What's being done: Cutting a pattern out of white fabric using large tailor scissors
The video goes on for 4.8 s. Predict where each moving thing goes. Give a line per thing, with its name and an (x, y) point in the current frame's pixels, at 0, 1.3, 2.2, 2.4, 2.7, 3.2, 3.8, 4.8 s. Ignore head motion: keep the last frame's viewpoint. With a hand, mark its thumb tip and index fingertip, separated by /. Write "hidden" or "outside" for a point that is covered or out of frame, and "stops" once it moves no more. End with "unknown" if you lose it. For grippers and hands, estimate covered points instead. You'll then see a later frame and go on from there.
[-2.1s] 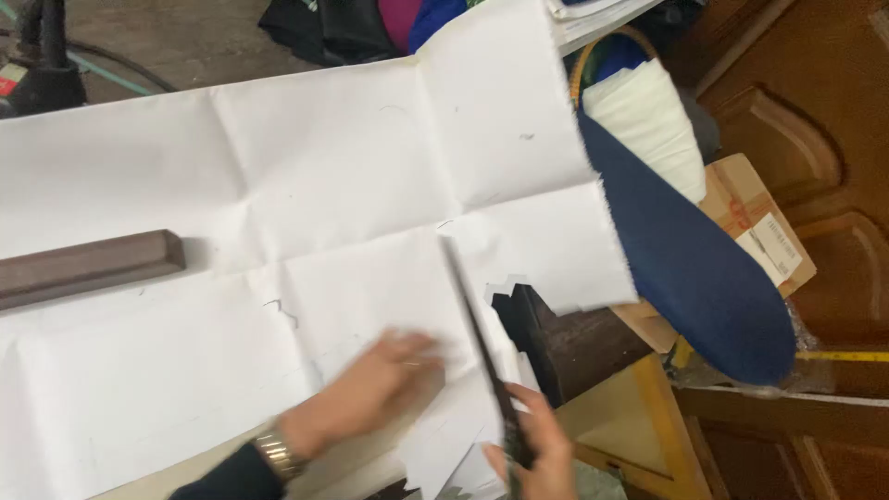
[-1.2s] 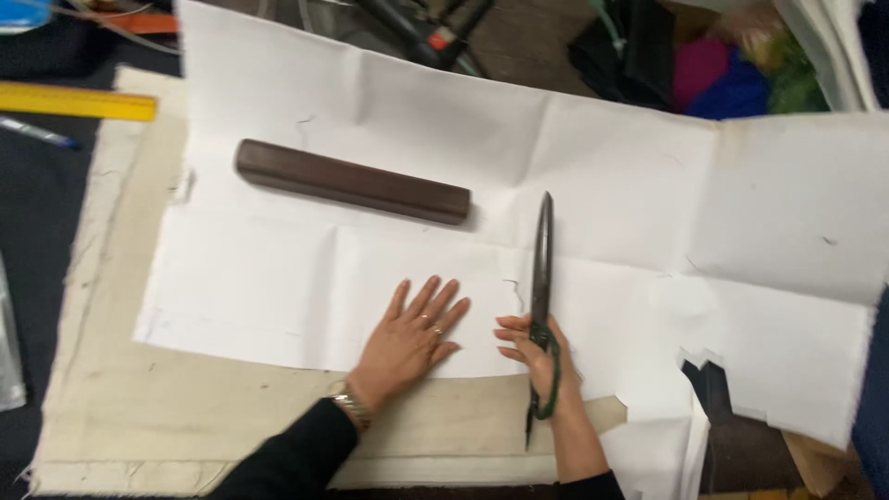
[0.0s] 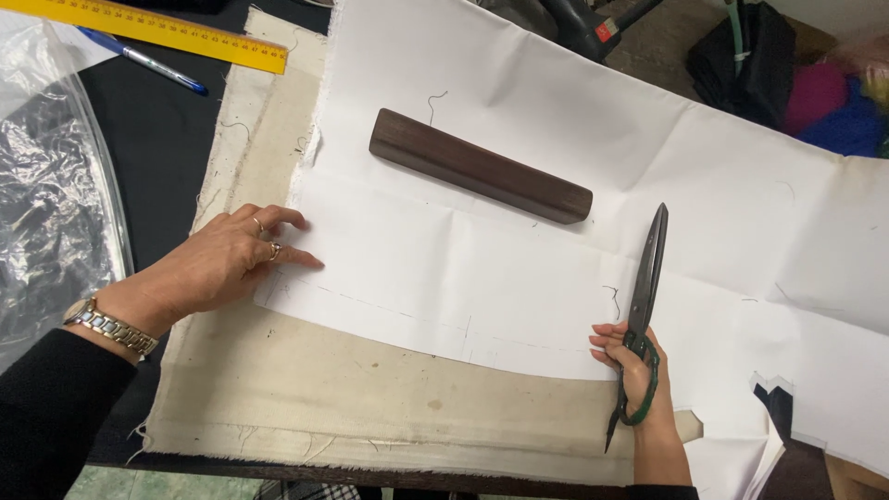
large tailor scissors with green handles: (638, 328) (652, 338) (712, 390) (708, 388) (694, 388) (653, 458) outside (607, 482)
left hand: (255, 265)/(317, 267) (592, 347)/(614, 344) (617, 361)/(619, 351) (620, 360)/(641, 358) (606, 362)/(636, 365) (629, 379)/(661, 346) (622, 380)/(663, 356) (619, 376)/(651, 357)
right hand: (611, 346)/(610, 333) (626, 355)/(628, 338) (694, 402)/(693, 390) (693, 400)/(691, 387) (676, 397)/(677, 385) (648, 446)/(630, 439) outside outside/(565, 476)

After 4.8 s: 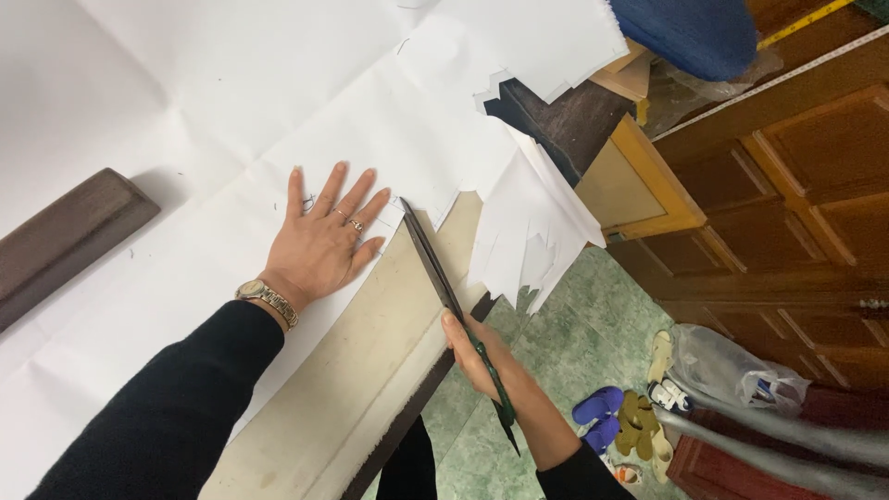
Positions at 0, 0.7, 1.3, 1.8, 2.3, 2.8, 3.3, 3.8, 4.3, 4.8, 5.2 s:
large tailor scissors with green handles: (457, 314) (455, 314) (455, 311) (455, 310) (455, 309) (457, 315) (493, 268) (509, 214) (512, 176) (504, 179) (503, 180)
left hand: (382, 242)/(388, 194) (383, 241)/(389, 193) (383, 240)/(390, 193) (385, 241)/(391, 192) (385, 242)/(392, 193) (385, 241)/(393, 194) (378, 233)/(358, 193) stops
right hand: (448, 359)/(433, 345) (450, 326)/(438, 317) (449, 331)/(432, 337) (447, 323)/(436, 311) (444, 312)/(438, 310) (438, 313)/(442, 346) (491, 264)/(498, 297) (513, 220)/(529, 236) (521, 181)/(539, 193) (510, 185)/(531, 192) (533, 182)/(503, 189)

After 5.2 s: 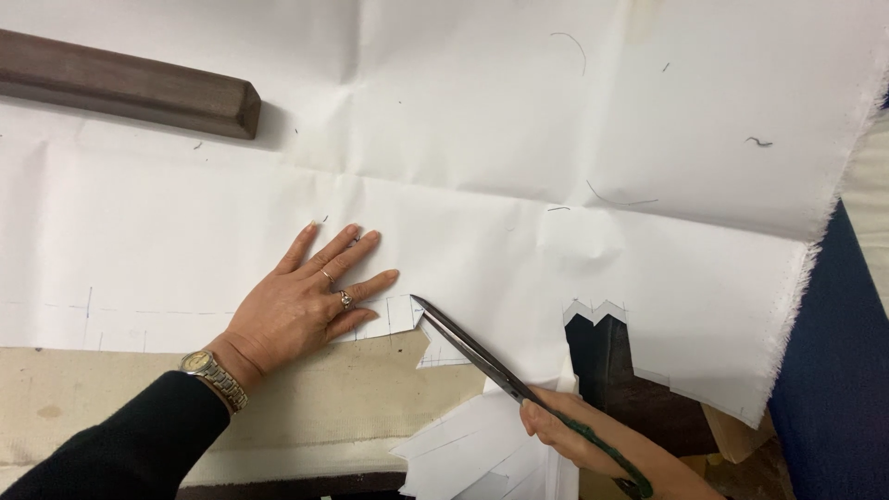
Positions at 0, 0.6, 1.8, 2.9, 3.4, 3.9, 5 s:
large tailor scissors with green handles: (524, 394) (524, 397) (521, 397) (529, 394) (557, 357) (536, 383) (513, 405)
right hand: (543, 432)/(517, 400) (521, 406)/(537, 439) (516, 418)/(503, 412) (573, 445)/(526, 420) (591, 371)/(586, 372) (659, 401)/(552, 391) (543, 492)/(502, 413)

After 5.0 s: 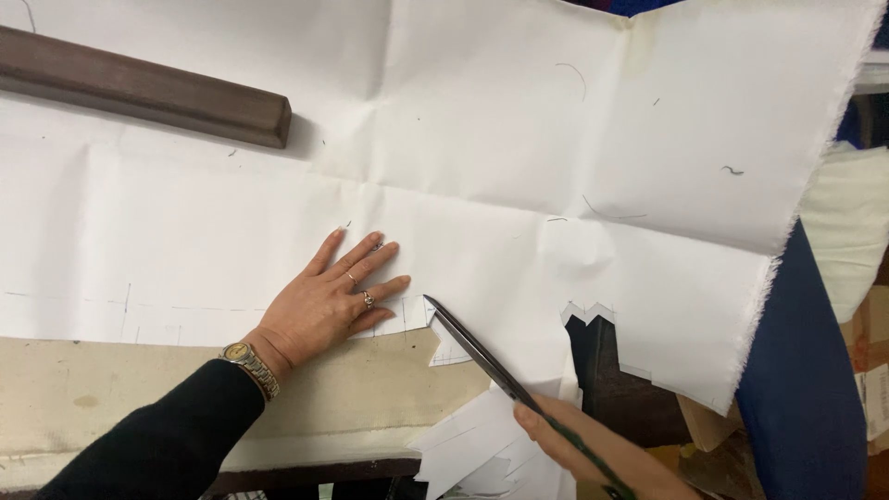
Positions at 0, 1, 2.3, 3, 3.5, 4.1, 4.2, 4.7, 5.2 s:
large tailor scissors with green handles: (525, 399) (561, 310) (557, 300) (556, 294) (560, 290) (558, 283) (558, 284) (557, 287) (542, 286)
left hand: (394, 310)/(408, 278) (382, 315)/(388, 302) (384, 317)/(394, 307) (393, 336)/(401, 312) stops
right hand: (555, 471)/(514, 406) (561, 318)/(558, 331) (559, 306)/(543, 303) (559, 306)/(598, 305) (562, 304)/(595, 303) (561, 298)/(598, 291) (562, 301)/(595, 292) (562, 308)/(592, 300) (549, 307)/(576, 298)

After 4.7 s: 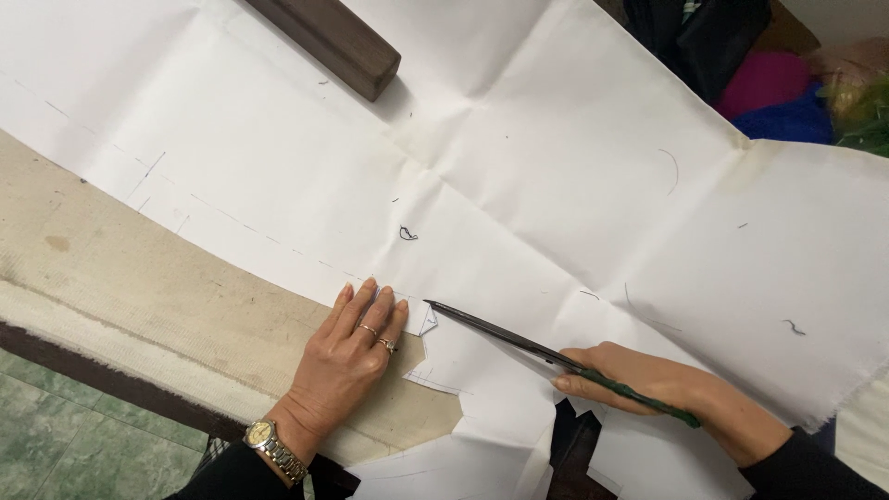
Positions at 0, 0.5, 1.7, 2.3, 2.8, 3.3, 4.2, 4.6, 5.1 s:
large tailor scissors with green handles: (560, 360) (546, 351) (544, 345) (532, 339) (526, 336) (524, 335) (511, 334) stops
left hand: (383, 323)/(401, 305) (379, 322)/(397, 306) (378, 318)/(395, 308) (363, 316)/(364, 301) (367, 315)/(360, 306) (366, 315)/(360, 306) (353, 310)/(359, 305) (325, 303)/(336, 300) (302, 303)/(320, 297)
right hand: (556, 383)/(589, 389) (544, 375)/(574, 380) (545, 367)/(578, 371) (538, 362)/(551, 360) (533, 351)/(529, 352) (530, 351)/(551, 363) (515, 350)/(541, 363) stops

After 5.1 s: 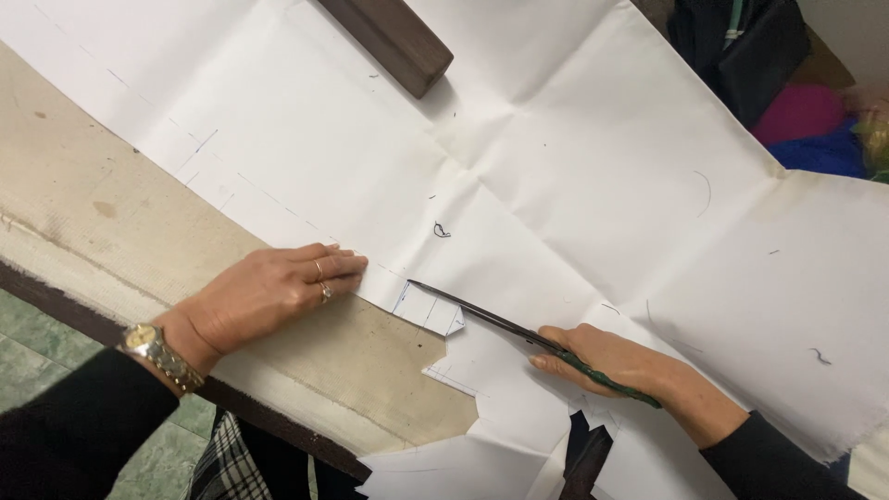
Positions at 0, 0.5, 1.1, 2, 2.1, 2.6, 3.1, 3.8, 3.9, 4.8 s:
large tailor scissors with green handles: (533, 337) (535, 337) (533, 339) (535, 342) (526, 338) (511, 332) stops
left hand: (335, 289)/(352, 285) (348, 332)/(387, 296) (350, 330)/(387, 298) (349, 322)/(384, 297) (347, 320)/(380, 294) (345, 322)/(370, 289) (345, 321)/(371, 289) (344, 320)/(372, 289) (344, 319)/(371, 289) (241, 236)/(294, 226)
right hand: (537, 357)/(559, 369) (537, 364)/(564, 366) (530, 360)/(568, 367) (532, 366)/(567, 372) (526, 363)/(559, 368) (511, 359)/(535, 355) (508, 353)/(543, 366) stops

